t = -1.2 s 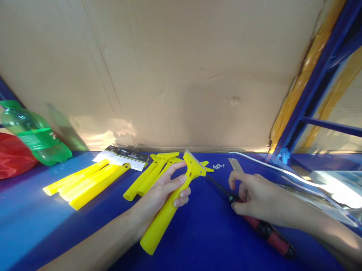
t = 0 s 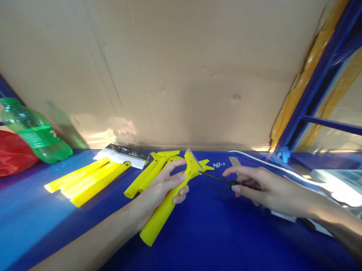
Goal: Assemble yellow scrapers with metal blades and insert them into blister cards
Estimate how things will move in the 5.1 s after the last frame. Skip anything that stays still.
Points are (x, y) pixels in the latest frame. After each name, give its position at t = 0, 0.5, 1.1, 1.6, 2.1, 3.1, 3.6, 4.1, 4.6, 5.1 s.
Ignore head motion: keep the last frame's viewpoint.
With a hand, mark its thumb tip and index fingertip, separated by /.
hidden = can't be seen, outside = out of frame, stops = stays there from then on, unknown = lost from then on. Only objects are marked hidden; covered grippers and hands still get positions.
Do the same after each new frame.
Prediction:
yellow scraper with metal blade: (171, 199) (170, 206) (163, 208) (162, 206) (162, 208) (161, 205) (161, 204) (161, 204) (160, 205) (164, 206)
red and black screwdriver: (246, 185) (244, 193) (240, 187) (240, 175) (236, 180) (235, 176) (233, 176) (233, 177) (236, 176) (236, 174)
left hand: (189, 173)/(187, 162) (192, 178)/(190, 168) (185, 177)/(183, 168) (182, 177)/(182, 168) (183, 178)/(181, 168) (180, 177)/(178, 167) (182, 178)/(179, 168) stops
right hand: (231, 187)/(219, 178) (240, 201)/(226, 186) (237, 191)/(235, 176) (244, 174)/(242, 158) (242, 173)/(239, 166) (240, 179)/(238, 170) (242, 177)/(237, 166) (242, 179)/(238, 169) (242, 177)/(239, 166) (246, 178)/(245, 167)

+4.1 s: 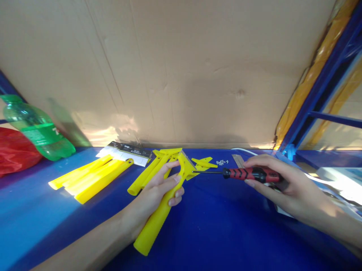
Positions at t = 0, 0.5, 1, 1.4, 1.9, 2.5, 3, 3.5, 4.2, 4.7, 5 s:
yellow scraper with metal blade: (164, 202) (164, 202) (167, 204) (167, 205) (169, 209) (167, 207) (171, 207) (169, 206) (169, 207) (168, 205) (168, 204)
right hand: (247, 177)/(243, 166) (247, 174)/(244, 164) (251, 176)/(250, 164) (254, 169)/(251, 156) (256, 170)/(254, 157) (258, 159)/(254, 161) (257, 156)/(252, 162) (258, 158)/(252, 158) (256, 160)/(256, 159) (254, 161)/(253, 162) (250, 172)/(249, 158)

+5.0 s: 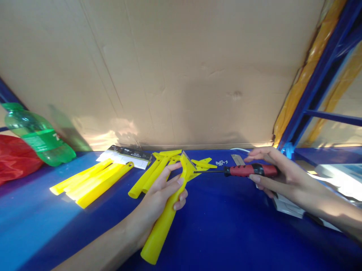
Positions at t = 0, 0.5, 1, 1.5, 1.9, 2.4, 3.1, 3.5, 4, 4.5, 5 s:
right hand: (249, 171)/(248, 158) (249, 165)/(249, 159) (251, 160)/(248, 161) (251, 159)/(249, 162) (248, 169)/(251, 158) (249, 170)/(247, 161) (249, 165)/(247, 162) (245, 177)/(243, 169) (244, 173)/(235, 171) (240, 179)/(230, 174) (242, 173)/(237, 176)

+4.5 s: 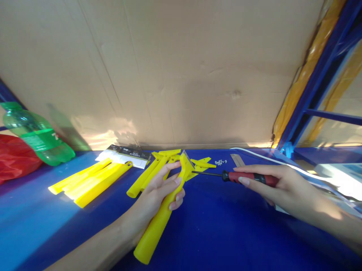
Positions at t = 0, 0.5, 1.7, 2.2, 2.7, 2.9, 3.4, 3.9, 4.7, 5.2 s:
yellow scraper with metal blade: (165, 207) (168, 204) (184, 204) (181, 208) (182, 207) (181, 207) (182, 209) (187, 211) (189, 216) (190, 218)
red and black screwdriver: (237, 177) (240, 177) (240, 151) (232, 159) (232, 159) (233, 160) (236, 160) (236, 166) (237, 167) (238, 167)
small silver screw: hidden hidden hidden hidden hidden hidden (225, 170) (214, 168) (214, 173) (217, 175)
left hand: (185, 176)/(183, 167) (187, 176)/(184, 166) (202, 174)/(198, 163) (200, 176)/(197, 167) (202, 177)/(197, 167) (202, 178)/(198, 167) (202, 178)/(198, 167) (209, 181)/(206, 171) (212, 185)/(209, 174) (214, 189)/(213, 176)
right hand: (238, 179)/(229, 173) (240, 173)/(236, 175) (233, 159)/(237, 159) (230, 162)/(230, 164) (230, 164)/(228, 164) (230, 164)/(229, 166) (224, 168)/(231, 168) (216, 166)/(221, 170) (214, 172)/(224, 174) (215, 173)/(223, 174)

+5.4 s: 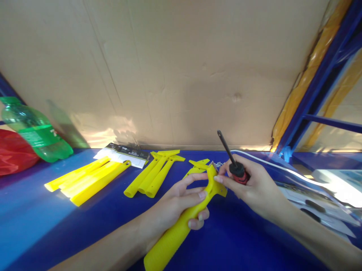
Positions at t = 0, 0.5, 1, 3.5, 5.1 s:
yellow scraper with metal blade: (186, 218) (184, 216) (186, 216) (176, 216) (173, 195)
red and black screwdriver: (238, 171) (237, 168) (235, 168) (253, 193) (242, 167)
left hand: (211, 190)/(210, 177) (211, 193)/(212, 180) (211, 191)/(211, 177) (204, 182)/(197, 172) (189, 168)/(186, 165)
right hand: (214, 175)/(223, 176) (212, 177)/(228, 174) (211, 178)/(224, 175) (254, 203)/(240, 176) (260, 161)/(259, 160)

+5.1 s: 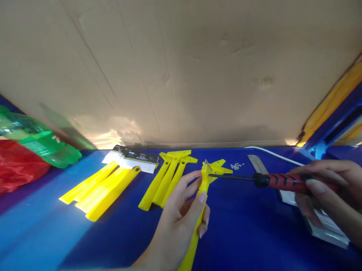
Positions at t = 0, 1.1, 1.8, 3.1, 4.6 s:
red and black screwdriver: (277, 181) (286, 187) (273, 187) (275, 185) (272, 187)
right hand: (308, 180)/(302, 175) (303, 194)/(301, 182) (295, 200)/(287, 189) (296, 186)/(288, 164) (287, 195)/(282, 182)

